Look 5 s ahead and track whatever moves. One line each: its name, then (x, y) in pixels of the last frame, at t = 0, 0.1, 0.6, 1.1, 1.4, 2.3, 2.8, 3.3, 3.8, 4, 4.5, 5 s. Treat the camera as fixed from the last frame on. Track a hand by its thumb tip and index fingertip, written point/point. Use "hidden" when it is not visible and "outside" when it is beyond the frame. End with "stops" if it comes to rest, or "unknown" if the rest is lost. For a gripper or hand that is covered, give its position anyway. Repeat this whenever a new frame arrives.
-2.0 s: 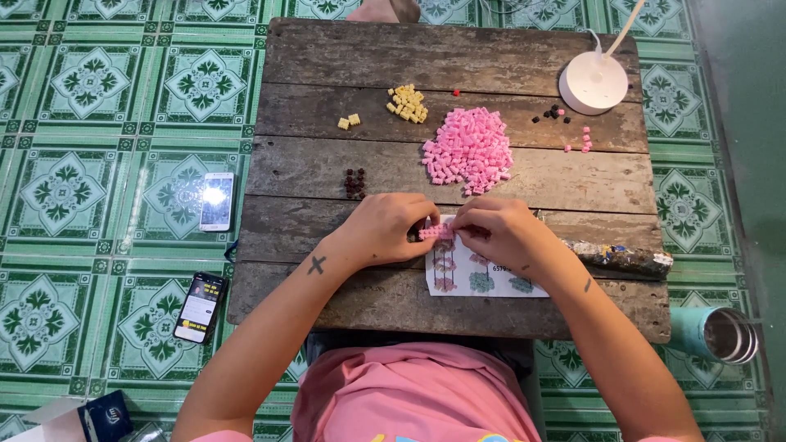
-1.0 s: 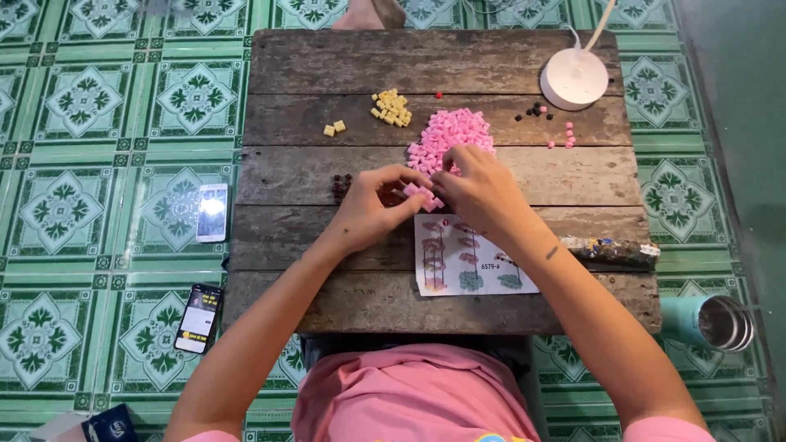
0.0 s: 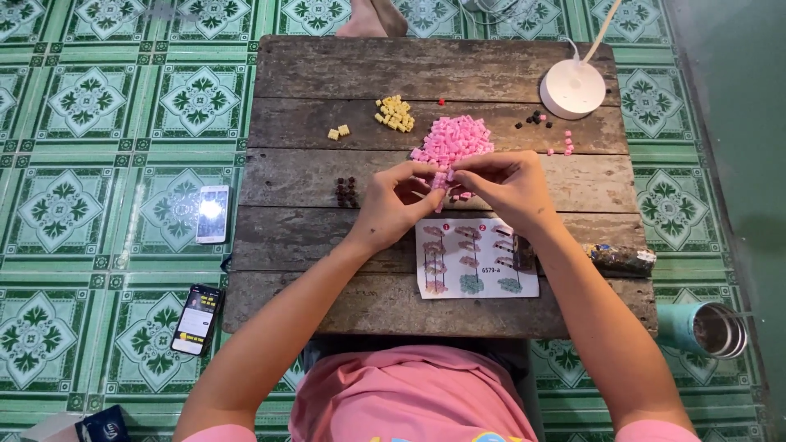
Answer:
pink block assembly: (442, 182) (441, 182) (440, 181) (439, 181) (439, 181) (438, 180) (437, 181) (431, 233) (423, 255) stops
left hand: (445, 194)/(444, 171) (444, 194)/(444, 172) (443, 194)/(442, 175) (442, 192)/(442, 174) (441, 192)/(442, 173) (442, 192)/(440, 173) (440, 194)/(444, 172) (435, 239)/(441, 221) (422, 259)/(423, 243) (422, 259)/(422, 243) (422, 275)/(424, 242) (419, 276)/(424, 243)
right hand: (454, 175)/(453, 164) (453, 175)/(452, 165) (453, 176)/(452, 167) (452, 176)/(452, 166) (451, 174)/(451, 165) (452, 174)/(450, 164) (450, 175)/(446, 166) (472, 202)/(468, 192) (471, 191)/(465, 181) (464, 212)/(457, 206) (449, 259)/(446, 255) (437, 269)/(435, 268)

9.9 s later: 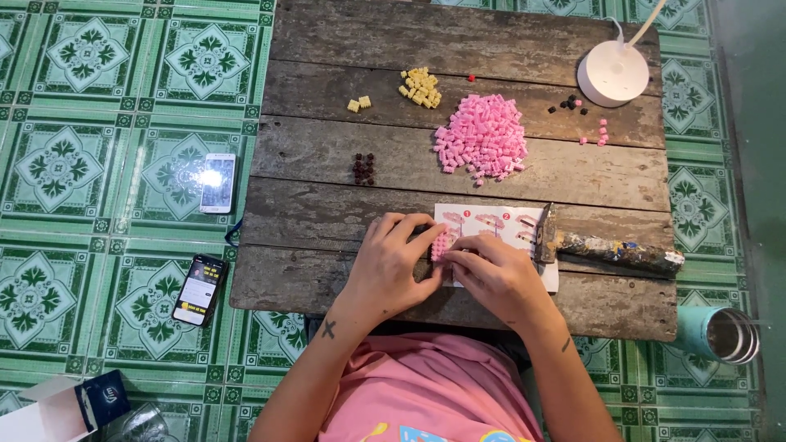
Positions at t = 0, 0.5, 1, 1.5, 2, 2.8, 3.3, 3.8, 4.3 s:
pink block assembly: (442, 244) (442, 245) (441, 244) (441, 244) (441, 245) (441, 245) (445, 245) (448, 230) (445, 224)
left hand: (435, 268)/(443, 227) (437, 270)/(444, 229) (441, 267)/(443, 228) (443, 265)/(437, 230) (443, 264)/(441, 231) (442, 265)/(439, 230) (447, 266)/(442, 232) (446, 249)/(445, 215) (425, 158)/(439, 146)
right hand: (453, 259)/(448, 256) (450, 261)/(450, 259) (458, 189)/(459, 184) (468, 207)/(465, 203) (455, 239)/(453, 235) (454, 240)/(455, 237) (463, 224)/(464, 220) (460, 157)/(460, 151) (471, 150)/(471, 137)

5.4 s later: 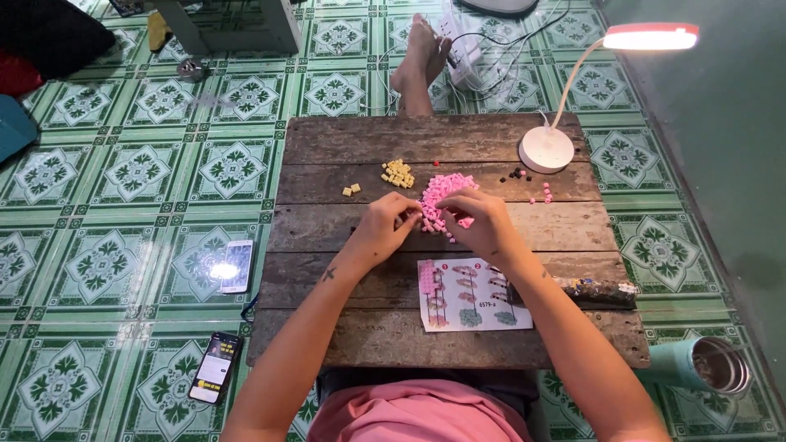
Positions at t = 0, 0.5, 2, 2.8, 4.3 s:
left hand: (418, 217)/(422, 209) (431, 216)/(430, 203) stops

